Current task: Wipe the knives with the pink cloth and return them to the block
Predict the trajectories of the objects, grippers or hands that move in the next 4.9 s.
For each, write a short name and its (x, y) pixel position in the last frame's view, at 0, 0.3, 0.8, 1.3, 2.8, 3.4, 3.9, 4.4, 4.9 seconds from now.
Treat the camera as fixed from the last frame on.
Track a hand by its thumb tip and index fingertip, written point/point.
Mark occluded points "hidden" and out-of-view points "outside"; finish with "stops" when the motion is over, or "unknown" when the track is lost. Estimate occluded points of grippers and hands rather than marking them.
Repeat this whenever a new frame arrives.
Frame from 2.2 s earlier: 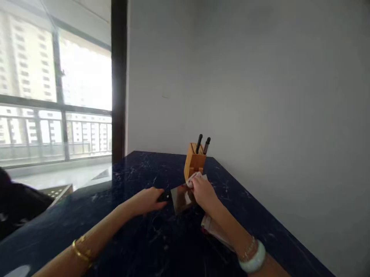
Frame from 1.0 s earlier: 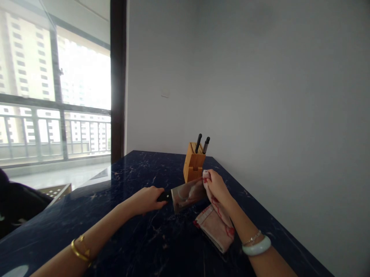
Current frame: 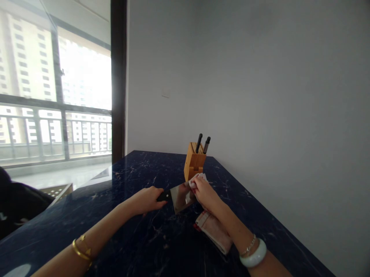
pink patterned cloth: (211, 225) (208, 227) (214, 227) (219, 230) (222, 228) (221, 226) (219, 223) (217, 222) (209, 227)
right hand: (195, 187)/(192, 186) (189, 195)/(184, 193) (202, 193)/(197, 191) (201, 195)/(197, 195) (209, 190)/(206, 187) (209, 185)/(207, 181) (208, 179)/(207, 175) (205, 180)/(202, 176) (189, 193)/(184, 191)

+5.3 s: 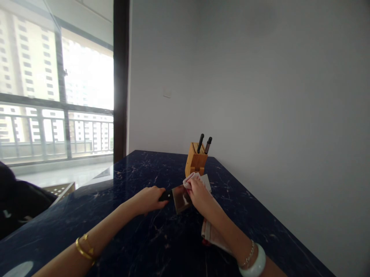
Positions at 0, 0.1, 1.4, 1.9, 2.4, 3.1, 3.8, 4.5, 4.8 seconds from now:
steel cleaver with black handle: (182, 195) (180, 196) (182, 190) (183, 190) (184, 189) (187, 188) stops
pink patterned cloth: (208, 226) (207, 226) (198, 201) (215, 206) (214, 206) (215, 207) (214, 211) stops
right hand: (191, 188)/(187, 186) (188, 192)/(182, 191) (207, 197)/(207, 197) (187, 198)/(184, 197) (183, 196)/(180, 195) (183, 192)/(180, 189) (183, 195)/(177, 192) (183, 192)/(177, 189) (182, 195)/(177, 195)

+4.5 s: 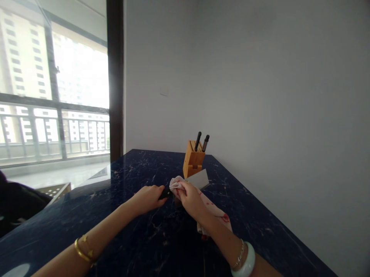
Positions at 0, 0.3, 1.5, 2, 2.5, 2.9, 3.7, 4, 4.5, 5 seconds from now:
steel cleaver with black handle: (186, 185) (185, 184) (185, 184) (185, 184) (185, 184) (185, 184) (181, 191) (182, 189) (185, 186) (184, 186)
pink patterned cloth: (212, 209) (212, 209) (211, 210) (212, 210) (212, 210) (212, 210) (207, 222) (213, 211) stops
right hand: (180, 190)/(174, 187) (179, 193)/(174, 193) (179, 192)/(173, 190) (178, 193)/(173, 194) (178, 193)/(173, 193) (177, 193)/(173, 192) (187, 183)/(185, 184) (181, 187)/(178, 187) (177, 190)/(174, 191) (176, 202)/(174, 202)

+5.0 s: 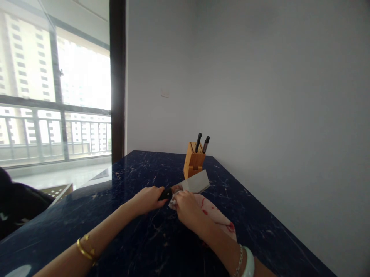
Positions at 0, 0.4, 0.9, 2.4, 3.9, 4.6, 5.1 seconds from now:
pink patterned cloth: (212, 212) (216, 211) (218, 214) (214, 216) (214, 214) (219, 214) (219, 221)
right hand: (176, 203)/(175, 203) (185, 206)/(182, 206) (183, 190)/(180, 190) (180, 191)/(175, 189) (178, 198)/(174, 198) (186, 200)/(183, 201) (203, 184)/(202, 186)

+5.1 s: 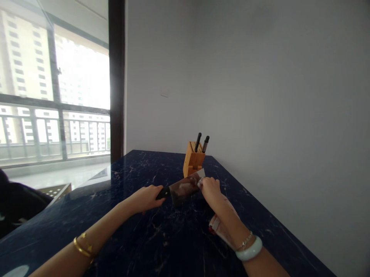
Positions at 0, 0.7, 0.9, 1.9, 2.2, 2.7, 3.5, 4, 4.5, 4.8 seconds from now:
steel cleaver with black handle: (182, 190) (183, 191) (183, 192) (186, 186) (186, 187) (182, 188) (154, 184) (155, 165) (156, 170) (152, 177)
left hand: (164, 198)/(161, 198) (168, 199)/(163, 197) (168, 199)/(163, 197) (168, 199)/(164, 196) (168, 199)/(164, 196) (164, 197)/(159, 197) (137, 184)/(135, 195) (156, 172)/(161, 176) (169, 180)/(176, 181) (163, 177)/(172, 180)
right hand: (203, 184)/(202, 186) (199, 179)/(197, 179) (191, 182)/(188, 182) (178, 193)/(176, 194) (178, 201)/(176, 199) (189, 201)/(186, 196) (191, 201)/(190, 201) (175, 192)/(181, 197) (180, 182)/(177, 186) (186, 178)/(184, 187)

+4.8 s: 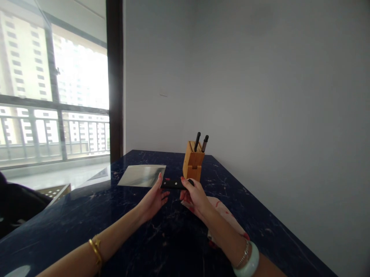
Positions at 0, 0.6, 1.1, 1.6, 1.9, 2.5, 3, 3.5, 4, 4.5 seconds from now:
steel cleaver with black handle: (150, 177) (151, 176) (136, 174) (143, 174) (141, 175) (144, 175) (147, 177) (156, 186) (157, 190) (155, 187)
pink patterned cloth: (223, 217) (223, 217) (209, 216) (200, 198) (213, 200) (217, 199) (219, 200) (215, 202) stops
left hand: (161, 177)/(170, 180) (157, 175)/(156, 181) (148, 170)/(148, 177) (154, 173)/(155, 186) (152, 173)/(153, 186) (155, 174)/(156, 186) (158, 176)/(157, 188) (169, 188)/(168, 198) (173, 189)/(176, 189) (168, 187)/(168, 200)
right hand: (184, 178)/(182, 187) (187, 186)/(187, 189) (217, 217)/(212, 212) (207, 193)/(205, 192) (188, 198)/(185, 197) (192, 198)/(192, 197) (193, 181)/(195, 182) (182, 184)/(183, 185) (179, 191)/(181, 184) (184, 193)/(180, 186)

